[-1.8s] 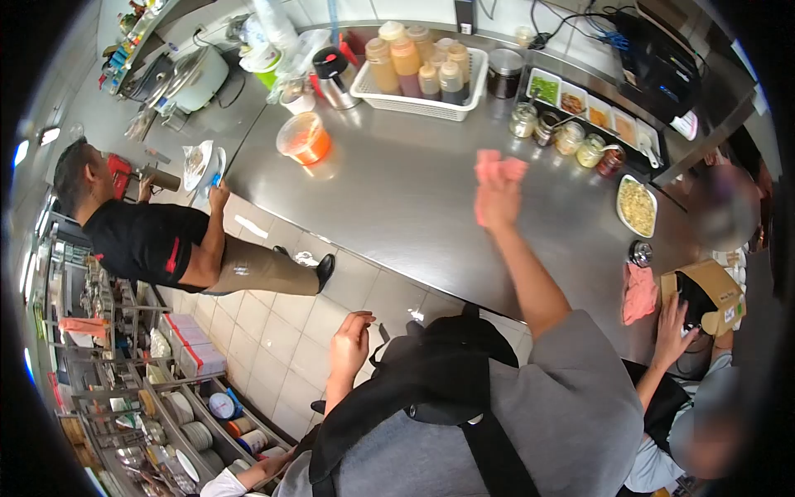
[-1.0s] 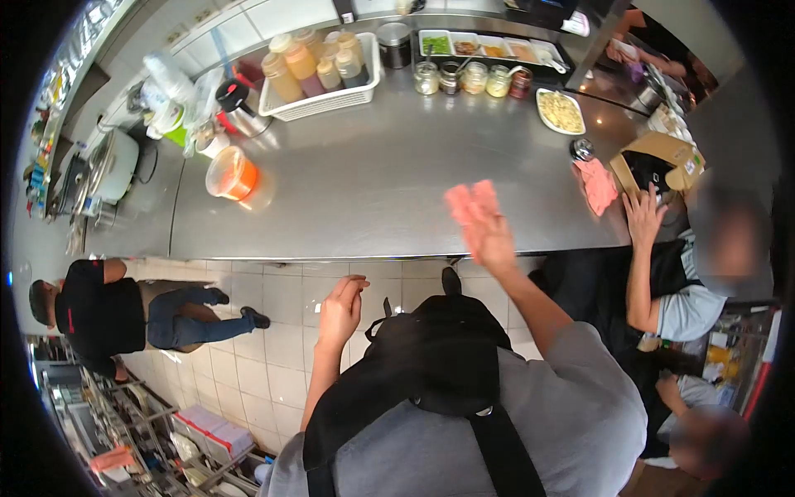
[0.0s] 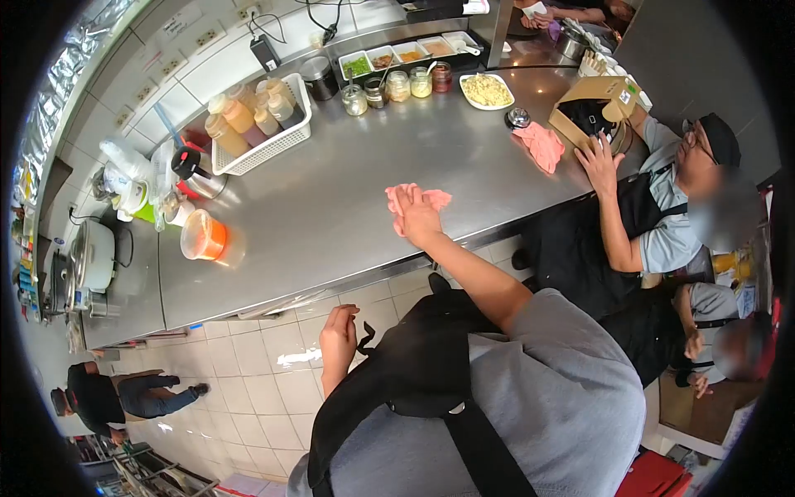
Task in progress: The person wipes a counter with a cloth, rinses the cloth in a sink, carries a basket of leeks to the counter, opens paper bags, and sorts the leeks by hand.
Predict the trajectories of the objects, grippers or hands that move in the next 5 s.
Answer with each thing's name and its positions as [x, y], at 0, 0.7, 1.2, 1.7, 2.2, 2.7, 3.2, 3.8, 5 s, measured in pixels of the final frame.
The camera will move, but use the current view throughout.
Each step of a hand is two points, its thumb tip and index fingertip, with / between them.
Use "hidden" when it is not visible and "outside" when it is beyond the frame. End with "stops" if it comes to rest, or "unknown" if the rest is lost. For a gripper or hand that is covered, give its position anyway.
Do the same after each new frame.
pink cloth: [414, 203] [497, 221] [377, 189] [287, 194] [242, 219] [194, 258] [156, 243] [138, 323] [128, 325]
clear plastic tub of orange sauce: [205, 236] [205, 236] [205, 236] [206, 237] [195, 259] [154, 325] [133, 357] [114, 337] [138, 254]
left hand: [351, 318]/[357, 312] [328, 334]/[332, 327] [293, 339]/[294, 331] [203, 249]/[212, 250] [189, 277]/[198, 278] [156, 342]/[161, 342] [137, 373]/[141, 370] [117, 354]/[121, 352] [152, 380]/[155, 382]
right hand: [409, 212]/[407, 189] [495, 206]/[502, 211] [366, 206]/[366, 185] [278, 208]/[274, 187] [237, 232]/[233, 213] [191, 270]/[186, 252] [149, 254]/[147, 241] [136, 313]/[134, 312] [136, 335]/[124, 318]

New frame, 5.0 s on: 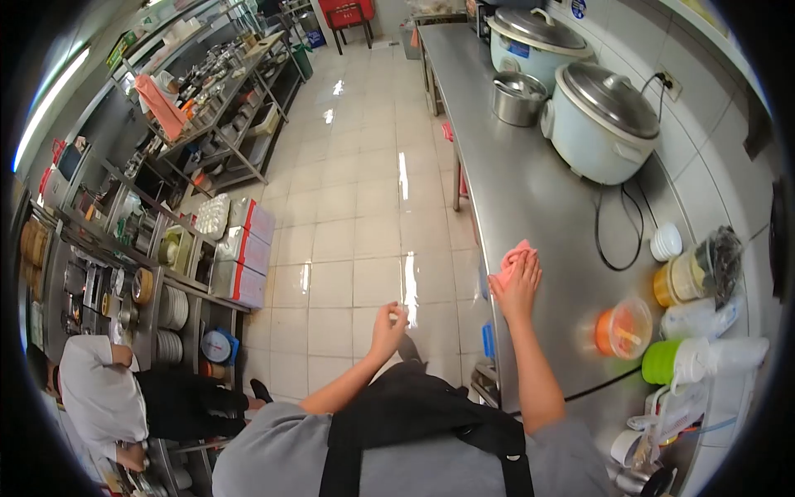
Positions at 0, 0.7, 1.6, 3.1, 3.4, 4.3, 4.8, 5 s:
pink cloth: [514, 261] [522, 229] [478, 82] [378, 65] [397, 27] [340, 66] [405, 51] [402, 53]
left hand: [407, 312]/[402, 310] [363, 226]/[365, 223] [324, 238]/[323, 245] [320, 109]/[320, 113] [310, 72]/[310, 74] [371, 95]/[375, 98] [304, 74]/[303, 76] [322, 63]/[323, 65]
right hand: [494, 278]/[528, 252] [508, 230]/[539, 219] [468, 87]/[483, 75] [371, 64]/[375, 68] [369, 59]/[372, 62] [333, 65]/[338, 67] [403, 49]/[400, 51] [402, 52]/[397, 52]

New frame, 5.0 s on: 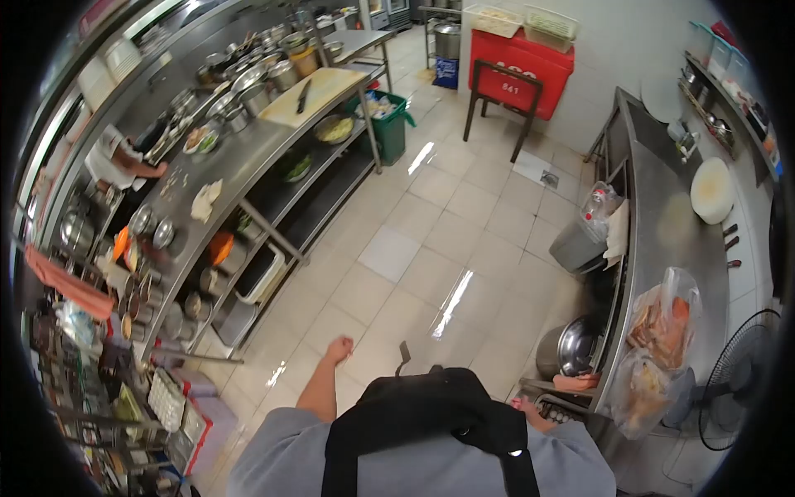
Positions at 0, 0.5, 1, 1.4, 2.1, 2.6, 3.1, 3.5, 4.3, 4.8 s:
pink cloth: [518, 404] [500, 270] [499, 295] [498, 152] [458, 91] [440, 66] [450, 56] [442, 43] [417, 29] [407, 27]
left hand: [351, 343]/[351, 344] [332, 323]/[331, 328] [407, 169]/[407, 170] [382, 170]/[381, 174] [406, 102]/[405, 105] [416, 70]/[415, 74] [407, 26]/[407, 27] [395, 30]/[394, 32] [372, 18]/[371, 19] [374, 25]/[373, 27]
right hand: [525, 389]/[512, 395] [510, 277]/[501, 289] [510, 291]/[498, 293] [499, 158]/[493, 164] [486, 132]/[481, 134] [438, 70]/[439, 76] [451, 61]/[453, 67] [442, 47]/[444, 53] [419, 35]/[421, 37] [407, 31]/[407, 32]

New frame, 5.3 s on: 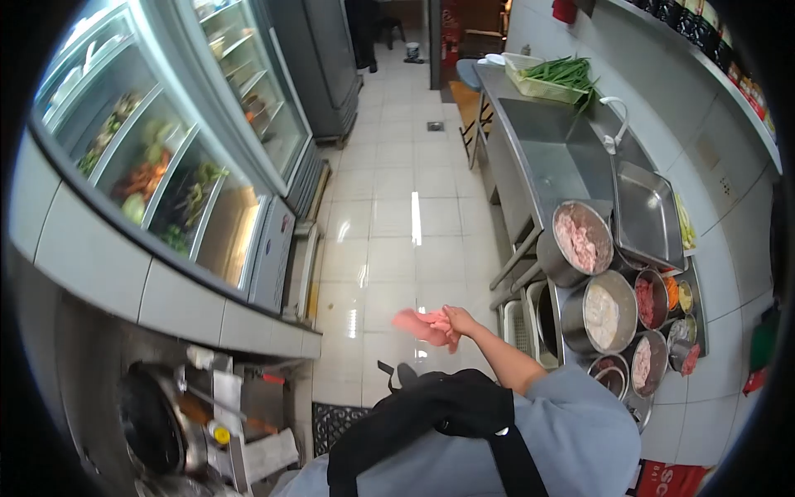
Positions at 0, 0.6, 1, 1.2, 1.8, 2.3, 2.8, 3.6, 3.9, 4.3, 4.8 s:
pink cloth: [426, 327] [476, 178] [506, 79] [515, 100] [530, 175] [532, 141] [537, 140] [544, 139] [539, 133] [543, 133] [546, 139]
left hand: [341, 416]/[342, 418] [375, 226]/[373, 229] [345, 234]/[340, 242] [350, 182]/[346, 188] [511, 79]/[515, 75] [511, 55]/[509, 50] [522, 60]/[521, 59] [528, 101]/[533, 104] [531, 145]/[526, 154] [541, 153]/[540, 160] [538, 148]/[539, 150]
right hand: [444, 304]/[438, 316] [495, 170]/[480, 181] [538, 93]/[522, 95] [550, 115]/[539, 120] [533, 187]/[541, 194] [546, 127]/[549, 131] [557, 107]/[557, 111] [515, 147]/[518, 150] [549, 147]/[555, 150] [536, 136]/[536, 146] [551, 159]/[561, 168]

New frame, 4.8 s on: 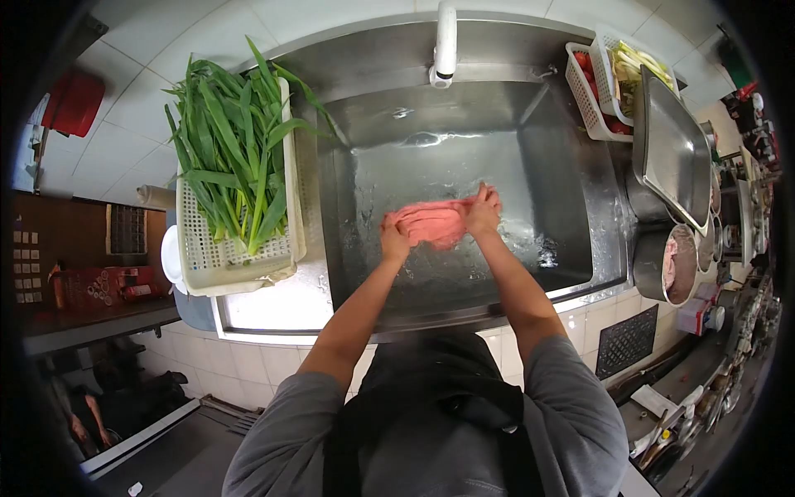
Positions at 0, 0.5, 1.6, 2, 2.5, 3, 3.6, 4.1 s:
pink cloth: [434, 224] [424, 248] [421, 271] [447, 266] [351, 311] [287, 338] [190, 351] hidden
white plastic basket of leeks: [237, 180] [237, 180] [237, 180] [237, 180] [237, 180] [237, 180] [245, 190] [383, 292]
left hand: [406, 221]/[401, 214] [422, 227]/[433, 239] [423, 218]/[436, 221] [459, 247]/[453, 253] [476, 309]/[472, 309] [345, 329]/[346, 325] [173, 290]/[183, 286] [271, 388]/[262, 367]
right hand: [451, 210]/[467, 192] [431, 254]/[426, 250] [422, 252]/[426, 244] [448, 208]/[436, 203] [434, 283]/[409, 285] [403, 245]/[407, 239] [292, 224]/[295, 206] [470, 422]/[486, 389]

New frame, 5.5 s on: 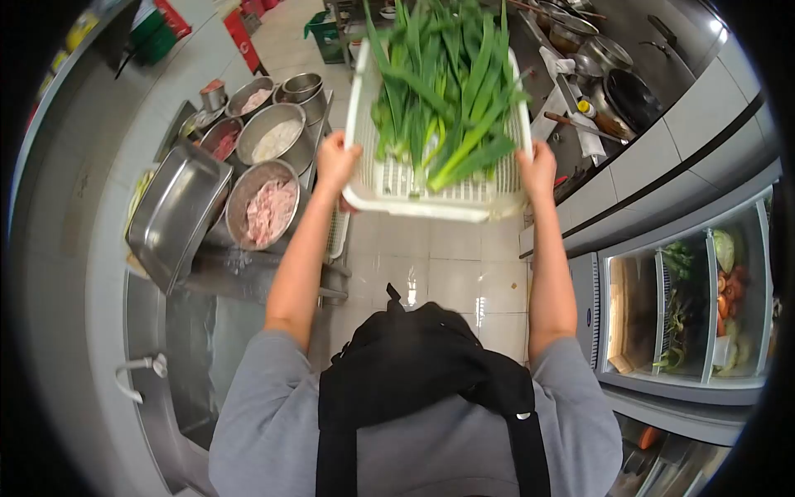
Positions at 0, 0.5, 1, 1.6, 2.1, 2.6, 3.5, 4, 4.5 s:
white plastic basket of leeks: [437, 118] [437, 64] [388, 39] [356, 11] [308, 17] [298, 2] outside outside outside
left hand: [358, 151]/[356, 145] [379, 89]/[377, 86] [356, 60]/[353, 60] [330, 26]/[329, 26] [295, 27]/[294, 27] [279, 11]/[278, 11] outside outside/[259, 1] [258, 1]/[258, 3]
right hand: [519, 152]/[527, 147] [496, 96]/[502, 90] [441, 42]/[443, 41] [396, 5]/[397, 4] [342, 3]/[342, 2] outside outside outside outside

